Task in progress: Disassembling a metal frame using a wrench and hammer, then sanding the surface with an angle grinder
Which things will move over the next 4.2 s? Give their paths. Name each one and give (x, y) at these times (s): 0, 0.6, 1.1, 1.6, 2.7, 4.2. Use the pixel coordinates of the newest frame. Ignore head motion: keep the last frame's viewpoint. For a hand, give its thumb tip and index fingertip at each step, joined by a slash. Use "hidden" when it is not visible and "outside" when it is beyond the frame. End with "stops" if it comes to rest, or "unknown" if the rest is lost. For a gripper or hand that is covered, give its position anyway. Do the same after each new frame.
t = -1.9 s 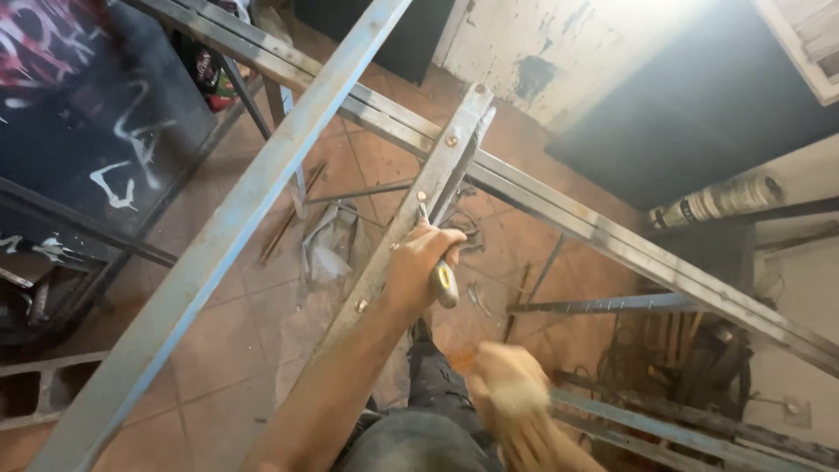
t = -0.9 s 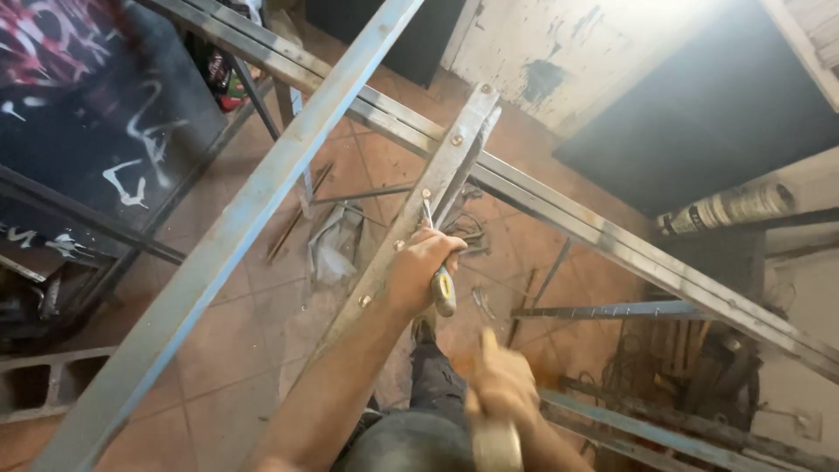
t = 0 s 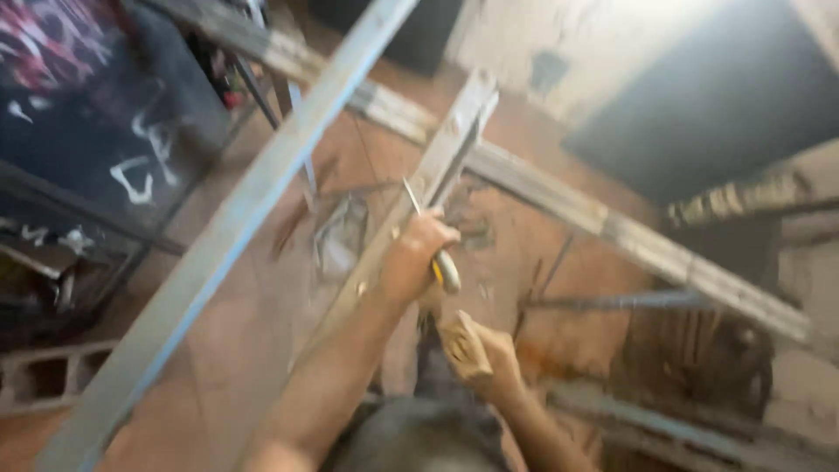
yellow and black screwdriver: (431, 241) (341, 325) (349, 371) (461, 225) (427, 206) (417, 216)
wooden-handled club hammer: (467, 349) (517, 288) (487, 243) (531, 140) (494, 96) (479, 133)
left hand: (445, 255)/(458, 250) (388, 312)/(349, 305) (384, 341)/(350, 329) (470, 222)/(461, 220) (432, 191)/(426, 193) (430, 201)/(425, 206)
right hand: (461, 348)/(463, 350) (496, 301)/(507, 303) (474, 261)/(460, 242) (532, 162)/(527, 175) (489, 96)/(502, 115) (478, 133)/(491, 148)

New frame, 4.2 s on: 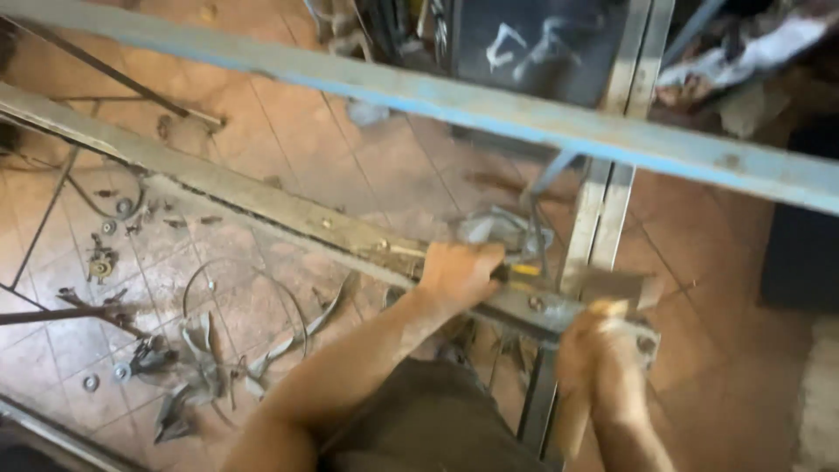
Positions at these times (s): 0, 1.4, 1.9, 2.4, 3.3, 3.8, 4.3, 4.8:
yellow and black screwdriver: (475, 262) (416, 229) (416, 230) (414, 229) (379, 271) (434, 255) (344, 280) (292, 267)
wooden-handled club hammer: (603, 321) (520, 286) (589, 276) (544, 271) (535, 274) (584, 269) (502, 310) (337, 395)
left hand: (497, 275)/(488, 269) (433, 224)/(428, 223) (428, 231)/(423, 228) (431, 238)/(418, 232) (383, 275)/(397, 242) (435, 258)/(436, 258) (355, 287)/(353, 287) (294, 283)/(287, 277)
right hand: (602, 319)/(586, 343) (512, 296)/(498, 299) (563, 274)/(553, 278) (542, 268)/(517, 297) (537, 270)/(513, 281) (566, 266)/(562, 285) (480, 302)/(472, 312) (327, 374)/(311, 383)

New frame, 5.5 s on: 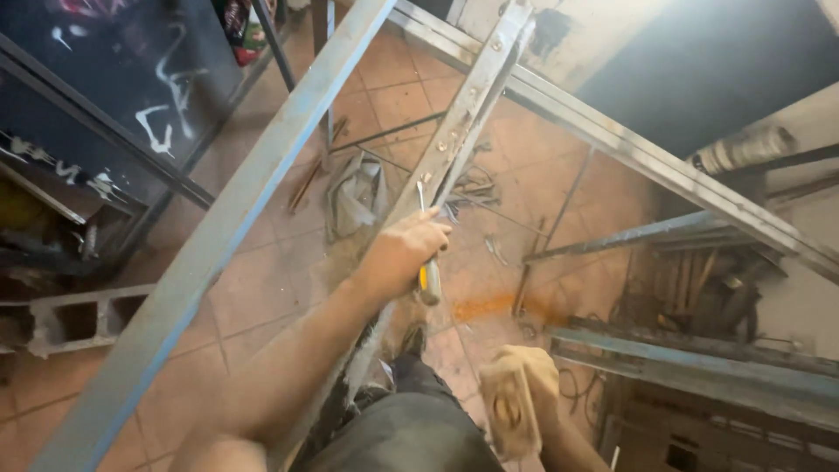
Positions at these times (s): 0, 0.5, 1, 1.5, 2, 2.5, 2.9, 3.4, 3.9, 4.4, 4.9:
yellow and black screwdriver: (426, 252) (419, 247) (415, 250) (311, 286) outside outside outside outside outside outside outside
wooden-handled club hammer: (511, 404) (440, 373) (416, 397) (481, 386) (498, 365) outside outside outside outside outside outside
long metal bar with gray rubber strip: (367, 315) (367, 315) (367, 315) (367, 315) (367, 315) (367, 315) (367, 315) (367, 315) outside outside outside
left hand: (437, 252)/(442, 250) (439, 255)/(435, 248) (430, 245)/(437, 247) (350, 268)/(358, 263) outside unknown
right hand: (497, 365)/(499, 367) (439, 361)/(454, 367) (422, 371)/(443, 384) (465, 368)/(481, 378) (477, 377)/(485, 385) outside outside outside outside outside outside

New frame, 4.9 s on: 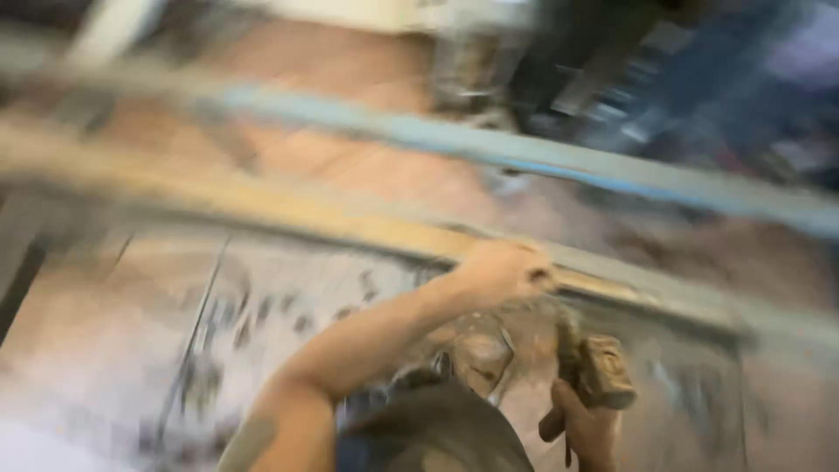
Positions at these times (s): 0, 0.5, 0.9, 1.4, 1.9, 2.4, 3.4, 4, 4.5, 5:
yellow and black screwdriver: (566, 354) (422, 281) (27, 226) outside hidden hidden hidden hidden hidden hidden
wooden-handled club hammer: (596, 380) (460, 283) (156, 224) (12, 222) (18, 223) outside outside outside stops
long metal bar with gray rubber strip: (419, 243) (419, 243) (419, 243) (419, 243) (419, 243) (419, 243) (419, 243) (334, 165) (339, 140) (369, 163)
left hand: (535, 277)/(535, 277) (414, 295)/(416, 286) (33, 238)/(53, 231) outside outside outside outside (95, 196)/(84, 174) (136, 69)/(191, 93) (223, 111)/(227, 99)
right hand: (553, 378)/(569, 367) (439, 300)/(446, 299) (155, 250)/(171, 205) (23, 243)/outside (30, 241)/outside outside (34, 244)/(3, 235) (218, 141)/(222, 109) (277, 148)/(302, 117) (277, 169)/(301, 148)

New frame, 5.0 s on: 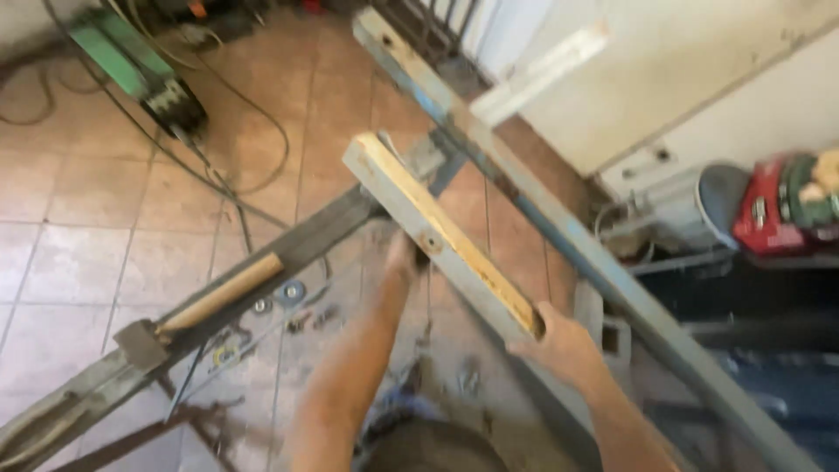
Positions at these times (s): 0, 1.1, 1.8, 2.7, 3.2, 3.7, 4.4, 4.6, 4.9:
yellow and black screwdriver: hidden hidden hidden hidden hidden (343, 367) (348, 366) (342, 341) (355, 368)
wooden-handled club hammer: (197, 312) (197, 312) (197, 312) (206, 340) (327, 411) (402, 366) (394, 341) (392, 329) (388, 359)
long metal bar with gray rubber strip: (551, 341) (480, 304) (472, 300) (536, 350) stops
left hand: (414, 210)/(424, 203) (375, 201)/(360, 206) (351, 200)/(343, 185) (159, 360)/(142, 320) (328, 442)/(323, 406) (335, 358)/(333, 353) (348, 367)/(348, 365) (341, 351)/(338, 341) (367, 375)/(363, 363)
right hand: (506, 345)/(530, 330) (398, 203)/(411, 198) (389, 206)/(391, 175) (213, 351)/(207, 325) (337, 449)/(347, 374) (388, 373)/(402, 359) (397, 344)/(397, 333) (382, 337)/(393, 324) (369, 373)/(389, 344)

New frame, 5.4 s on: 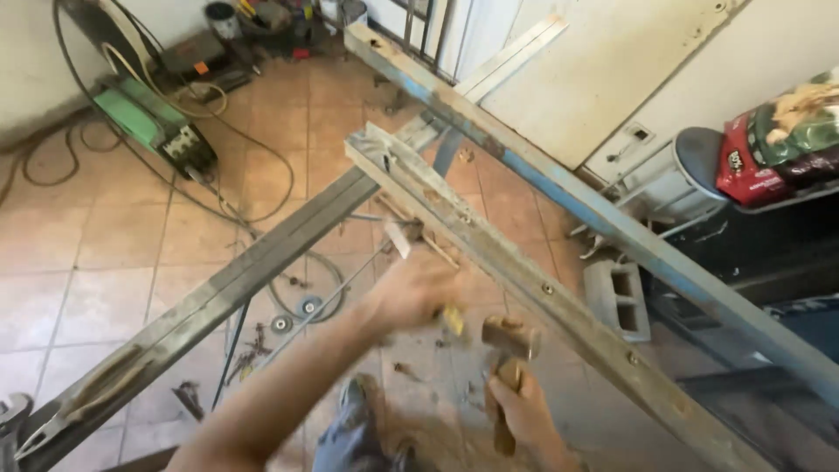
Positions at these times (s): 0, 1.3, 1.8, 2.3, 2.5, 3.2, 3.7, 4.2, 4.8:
yellow and black screwdriver: (437, 304) (447, 192) (446, 184) (453, 190) (451, 187) (454, 183) (407, 183) (169, 304) (197, 285)
wooden-handled club hammer: (507, 367) (504, 265) (547, 348) (557, 275) (523, 263) (466, 275) (470, 262) (286, 252) (267, 252)
left hand: (464, 295)/(445, 304) (471, 183)/(451, 199) (461, 172)/(448, 190) (473, 180)/(452, 194) (479, 182)/(453, 194) (477, 172)/(453, 189) (418, 182)/(409, 185) (192, 303)/(178, 292) (219, 302)/(195, 300)
right hand: (486, 371)/(494, 386) (472, 265)/(474, 286) (493, 309)/(488, 302) (508, 259)/(510, 275) (485, 258)/(487, 281) (445, 287)/(444, 310) (458, 270)/(459, 284) (284, 271)/(274, 246) (294, 254)/(284, 228)

